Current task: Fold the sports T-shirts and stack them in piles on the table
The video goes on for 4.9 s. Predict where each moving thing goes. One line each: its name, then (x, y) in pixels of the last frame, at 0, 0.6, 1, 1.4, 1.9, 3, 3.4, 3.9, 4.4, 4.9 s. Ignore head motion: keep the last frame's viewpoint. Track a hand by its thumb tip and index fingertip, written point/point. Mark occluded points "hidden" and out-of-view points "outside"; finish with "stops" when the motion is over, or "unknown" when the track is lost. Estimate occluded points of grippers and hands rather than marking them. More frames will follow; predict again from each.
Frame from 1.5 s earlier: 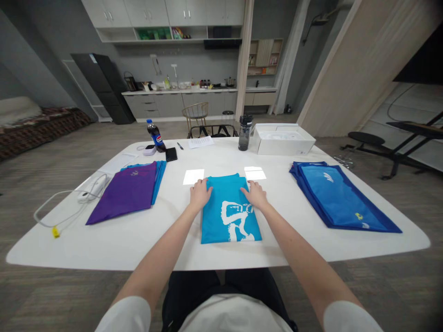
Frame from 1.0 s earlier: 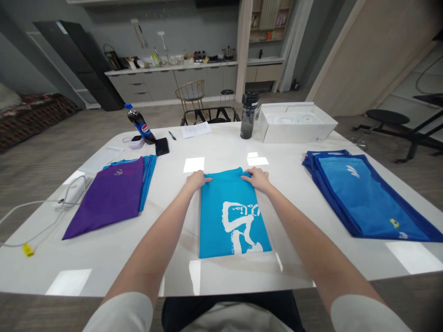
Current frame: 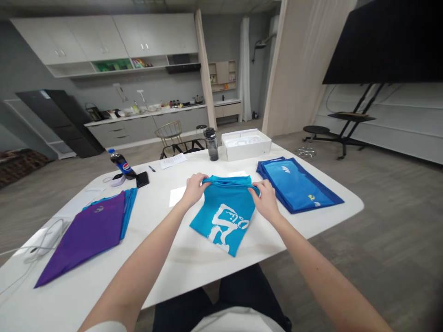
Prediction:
turquoise T-shirt with white print: (226, 212) (326, 171) (292, 186) stops
purple sports T-shirt with pink-striped sleeve: (87, 235) (87, 235) (87, 235) (87, 235) (87, 235) (89, 221) (198, 198) (225, 204) (217, 210) (217, 212)
left hand: (210, 182)/(209, 181) (294, 137)/(287, 141) (257, 171)/(254, 169) (229, 195)/(232, 192) (130, 211)/(132, 207) (110, 182)/(112, 181) (226, 218)/(227, 218) (221, 198)/(218, 191) (207, 206)/(205, 197) (225, 179)/(226, 179)
right hand: (250, 187)/(250, 186) (359, 126)/(358, 127) (288, 163)/(292, 157) (245, 189)/(243, 191) (175, 205)/(174, 205) (186, 192)/(188, 194) (221, 183)/(222, 184) (224, 198)/(222, 195) (220, 190)/(220, 193) (230, 179)/(232, 182)

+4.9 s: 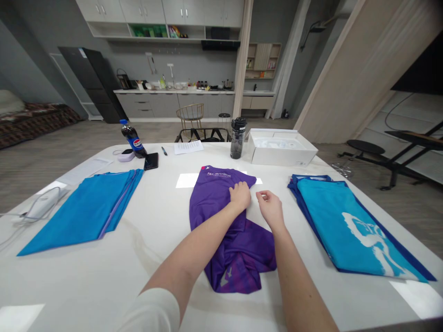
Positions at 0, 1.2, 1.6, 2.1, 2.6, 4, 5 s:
purple sports T-shirt with pink-striped sleeve: (228, 226) (201, 223) (203, 222) (197, 217) (203, 214) (217, 203) (212, 197)
left hand: (248, 188)/(248, 187) (114, 195)/(111, 187) (164, 194)/(157, 189) (163, 196)/(157, 190) (163, 196)/(157, 188) (180, 175)/(178, 169) (227, 214)/(236, 204)
right hand: (258, 193)/(257, 196) (227, 222)/(225, 222) (222, 218)/(225, 225) (165, 198)/(169, 193) (240, 177)/(243, 179) (229, 176)/(235, 170) (235, 215)/(240, 218)

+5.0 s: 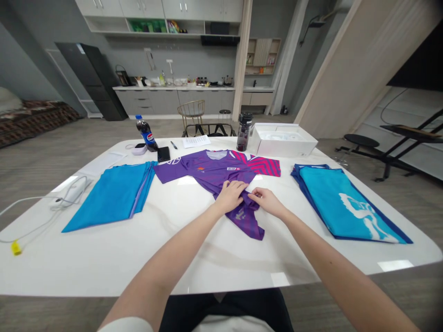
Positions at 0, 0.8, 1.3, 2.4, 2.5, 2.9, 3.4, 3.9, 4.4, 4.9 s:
purple sports T-shirt with pink-striped sleeve: (225, 183) (213, 205) (214, 204) (223, 215) (223, 215) (224, 217) (225, 218) (224, 220) (227, 217) (225, 213)
left hand: (240, 195)/(247, 187) (200, 247)/(201, 245) (204, 249)/(203, 243) (204, 262)/(196, 265) (207, 242)/(204, 244) (219, 203)/(216, 191) (215, 186)/(211, 178) unknown
right hand: (248, 195)/(252, 199) (236, 233)/(235, 220) (245, 233)/(240, 227) (256, 251)/(251, 230) (251, 240)/(247, 222) (230, 204)/(231, 192) (234, 181)/(238, 174) (227, 178)/(230, 170) (232, 175)/(230, 172) (266, 162)/(267, 161)

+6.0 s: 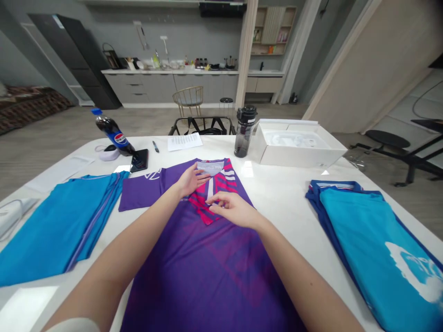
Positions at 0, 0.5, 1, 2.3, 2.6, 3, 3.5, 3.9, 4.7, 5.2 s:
purple sports T-shirt with pink-striped sleeve: (208, 247) (210, 245) (203, 241) (203, 249) (199, 260) (195, 267) (195, 278) (187, 307) (181, 298) (182, 296)
left hand: (201, 162)/(207, 170) (202, 193)/(198, 196) (190, 180)/(191, 177) (200, 190)/(198, 179) (200, 190)/(198, 178) (200, 193)/(201, 184) (229, 242)/(234, 240) (221, 239)/(226, 236) outside outside
right hand: (209, 206)/(206, 204) (229, 168)/(225, 163) (230, 164)/(231, 165) (215, 194)/(216, 182) (217, 189)/(218, 181) (228, 240)/(227, 229) (283, 316)/(294, 328) outside outside outside

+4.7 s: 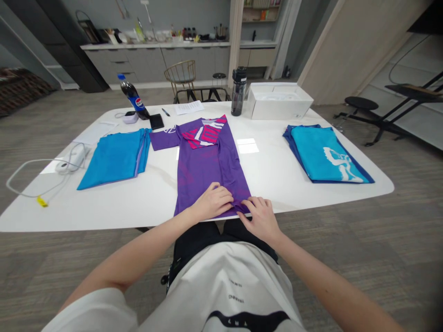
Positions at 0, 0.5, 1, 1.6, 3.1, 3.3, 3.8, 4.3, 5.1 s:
purple sports T-shirt with pink-striped sleeve: (210, 168) (210, 169) (211, 167) (213, 178) (204, 159) (212, 167) (214, 173) (214, 163) (219, 174)
left hand: (231, 204)/(232, 202) (230, 217)/(229, 216) (227, 195)/(230, 183) (196, 137)/(193, 131) (181, 102)/(186, 103) (199, 126)/(200, 122) (191, 126)/(193, 125) (192, 113)/(193, 115) (209, 132)/(206, 128)
right hand: (241, 211)/(242, 204) (252, 215)/(249, 212) (243, 186)/(241, 186) (222, 139)/(222, 135) (189, 116)/(190, 120) (218, 115)/(218, 120) (216, 132)/(219, 133) (221, 114)/(225, 114) (217, 133)/(218, 128)

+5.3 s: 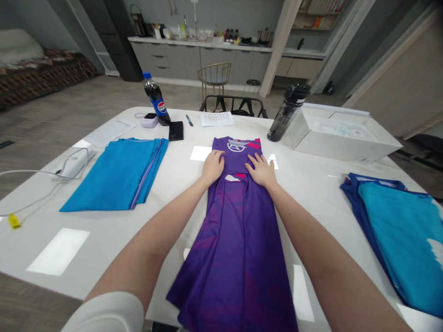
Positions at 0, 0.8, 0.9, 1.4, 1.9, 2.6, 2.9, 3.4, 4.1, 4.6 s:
purple sports T-shirt with pink-striped sleeve: (239, 226) (244, 231) (244, 231) (246, 233) (245, 233) (246, 252) (244, 251) (242, 242) (245, 238) (243, 187)
left hand: (222, 157)/(225, 153) (222, 228)/(217, 228) (224, 238)/(222, 232) (239, 262)/(241, 253) (227, 302)/(224, 289) outside outside (184, 317)/(212, 323) (205, 328)/(212, 329) (224, 170)/(221, 173)
right hand: (246, 163)/(248, 155) (225, 191)/(223, 192) (231, 189)/(228, 190) (238, 211)/(234, 205) (248, 256)/(253, 249) (249, 310)/outside (238, 322)/outside (248, 325)/(247, 320) outside (274, 172)/(271, 180)

